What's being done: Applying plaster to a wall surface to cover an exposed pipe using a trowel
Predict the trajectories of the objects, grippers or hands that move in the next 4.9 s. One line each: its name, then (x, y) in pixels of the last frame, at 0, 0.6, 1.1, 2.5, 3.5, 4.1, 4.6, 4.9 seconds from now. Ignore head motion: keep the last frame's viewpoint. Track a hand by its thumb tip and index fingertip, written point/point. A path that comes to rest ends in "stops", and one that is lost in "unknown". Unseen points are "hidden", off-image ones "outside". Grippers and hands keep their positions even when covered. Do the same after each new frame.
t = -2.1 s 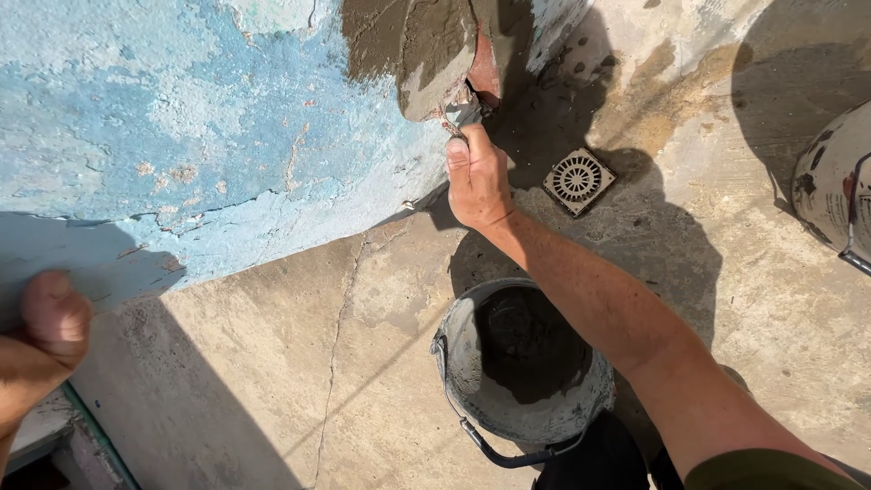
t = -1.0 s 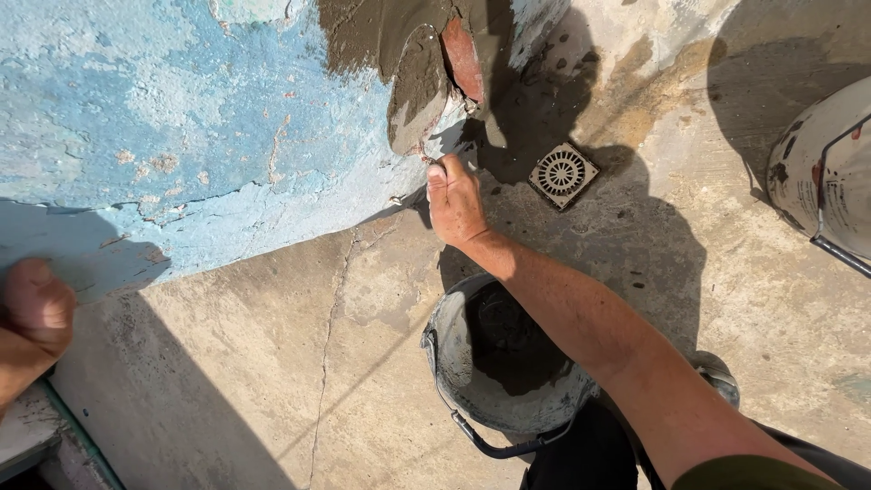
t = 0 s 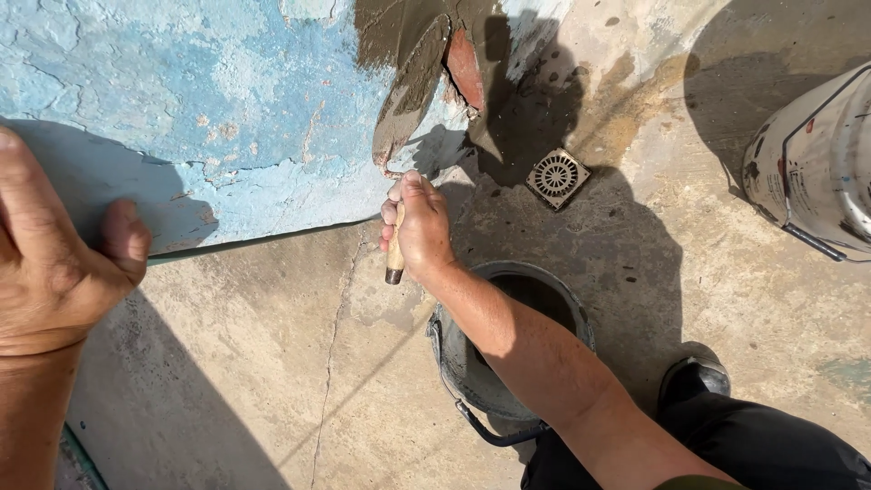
metal trowel with wooden handle: (403, 122) (331, 69) (311, 20) (388, 68) (253, 17) (350, 144) (374, 73) (319, 14)
left hand: (129, 211)/(6, 143) (108, 205)/(15, 129) (37, 164)/(3, 107) (89, 203)/(30, 112) (51, 187)/outside (51, 192)/outside (65, 193)/(13, 107) (58, 188)/(9, 102)
right hand: (411, 174)/(394, 199) (361, 116)/(329, 149) (333, 85)/(308, 128) (425, 113)/(400, 149) (266, 89)/(252, 142) (375, 204)/(361, 247) (399, 117)/(382, 164) (335, 75)/(312, 121)

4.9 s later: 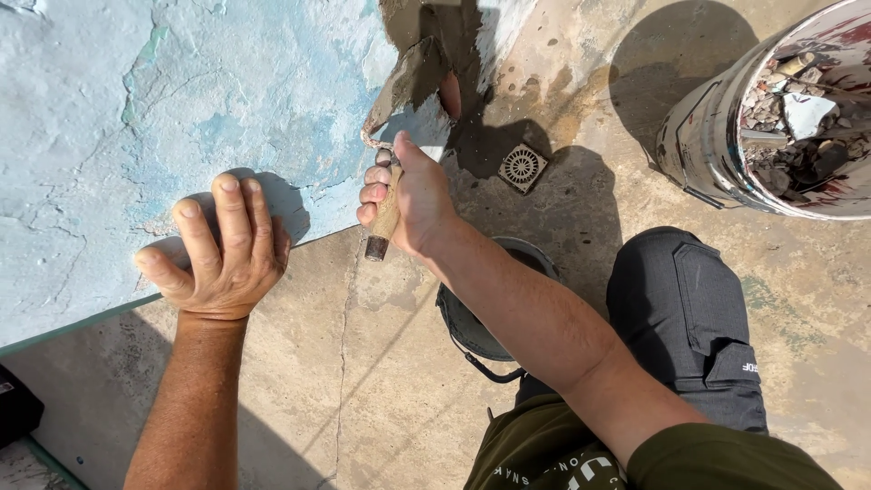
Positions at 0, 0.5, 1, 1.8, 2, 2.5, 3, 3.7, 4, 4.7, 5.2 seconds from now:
metal trowel with wooden handle: (391, 102) (356, 91) (358, 138) (549, 305) (544, 310) (566, 285) (559, 306) (534, 296) (518, 272) (458, 120) (418, 79)
small gray mortar bucket: (495, 305) (495, 305) (495, 305) (495, 305) (502, 305) (543, 303) (547, 298) (525, 287) (506, 303) (508, 295) (508, 295)
left hand: (265, 220)/(248, 175) (262, 210)/(248, 173) (269, 221)/(252, 170) (449, 312)/(435, 317) (472, 327)/(460, 316) (525, 302)/(513, 273) (533, 299)/(516, 275) (473, 310)/(464, 296) (449, 318)/(446, 314) unknown
right hand: (397, 134)/(391, 164) (368, 126)/(360, 159) (374, 188)/(379, 223) (591, 327)/(599, 297) (591, 315)/(594, 305) (589, 273)/(599, 275) (581, 291)/(587, 291) (577, 300)/(578, 302) (562, 288)/(558, 293) (504, 173)/(505, 177) (450, 152)/(454, 153)

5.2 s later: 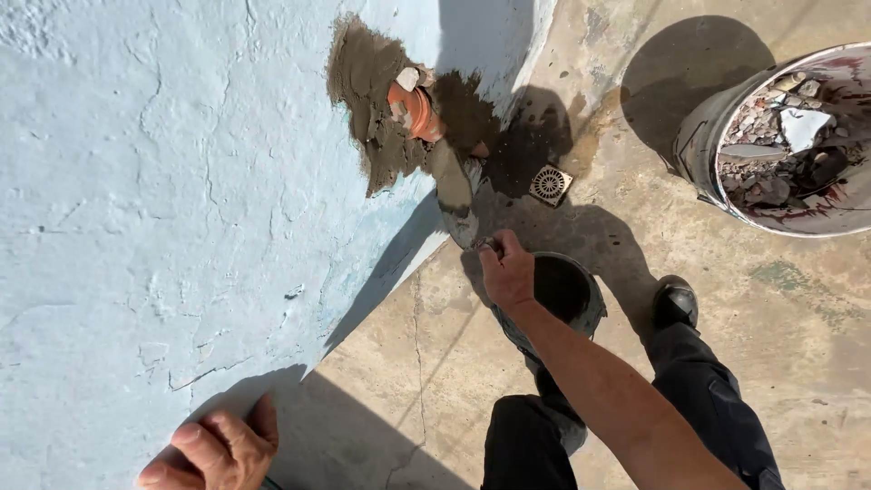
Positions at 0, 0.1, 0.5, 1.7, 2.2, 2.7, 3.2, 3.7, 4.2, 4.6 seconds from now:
metal trowel with wooden handle: (457, 201) (456, 208) (431, 203) (398, 236) (426, 268) (473, 206) (465, 201) (449, 205) (441, 208) (433, 209)
left hand: (275, 400)/(207, 433) (274, 401)/(218, 424) (298, 451)/(293, 421) (386, 439)/(382, 412) (373, 426)/(368, 404) (354, 416)/(350, 404) (350, 416)/(345, 406) (355, 419)/(351, 408) (364, 418)/(359, 407) (372, 416)/(370, 406)
right hand: (485, 249)/(488, 245) (479, 251)/(485, 244) (447, 260)/(459, 254) (410, 306)/(438, 289) (433, 331)/(444, 328) (481, 244)/(478, 260) (471, 233)/(471, 250) (455, 238)/(456, 257) (446, 245)/(450, 268) (438, 252)/(443, 276)

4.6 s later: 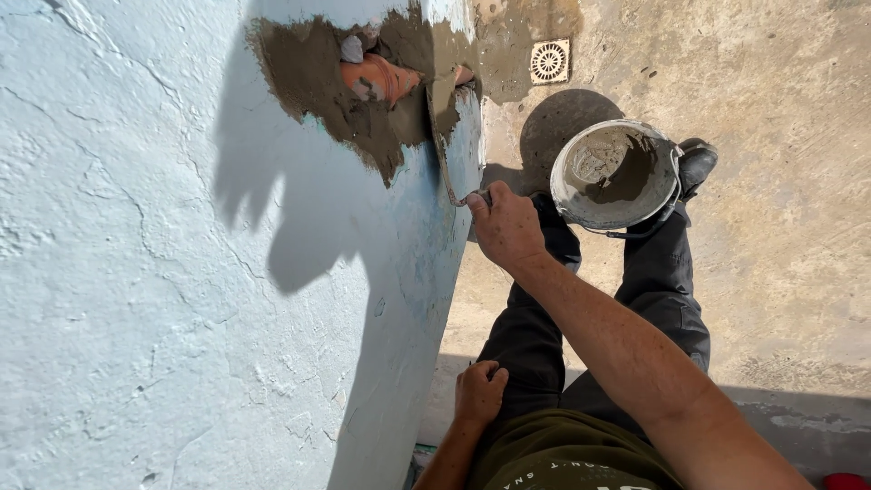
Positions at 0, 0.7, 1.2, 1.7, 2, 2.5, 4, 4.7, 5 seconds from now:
metal trowel with wooden handle: (442, 157) (429, 176) (417, 191) (412, 201) (409, 202) (407, 228) (421, 244) (404, 227) (423, 263)
right hand: (472, 194)/(491, 212) (468, 216)/(486, 234) (455, 241)/(477, 257) (452, 256)/(475, 266) (454, 266)/(480, 268) (455, 297)/(477, 288) (480, 308)/(496, 286) (465, 295)/(487, 264) (492, 327)/(505, 300)

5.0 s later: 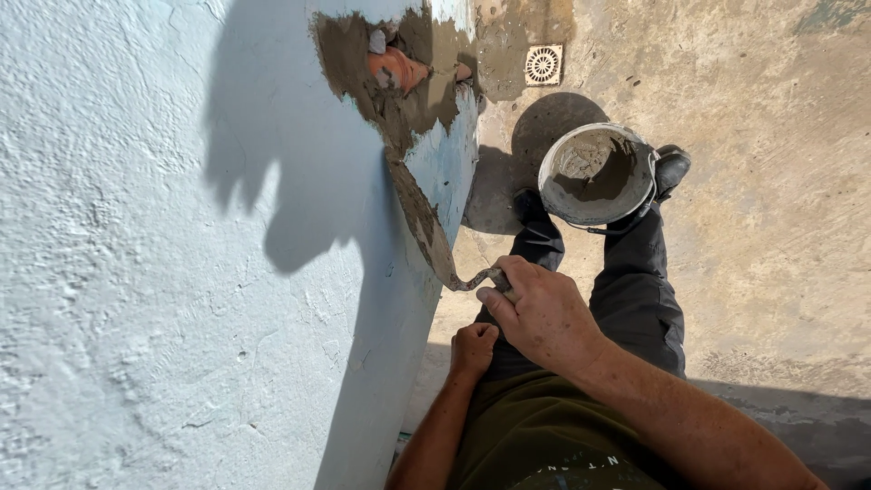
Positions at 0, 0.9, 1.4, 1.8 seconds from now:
metal trowel with wooden handle: (427, 231) (422, 178) (433, 174) (612, 187)
left hand: (493, 327)/(495, 329) (501, 318)/(501, 318) (500, 318)/(500, 316) (510, 327)/(507, 321)
right hand: (485, 287)/(497, 267) (482, 237)/(486, 225) (498, 236)/(500, 225) (646, 272)/(644, 258)

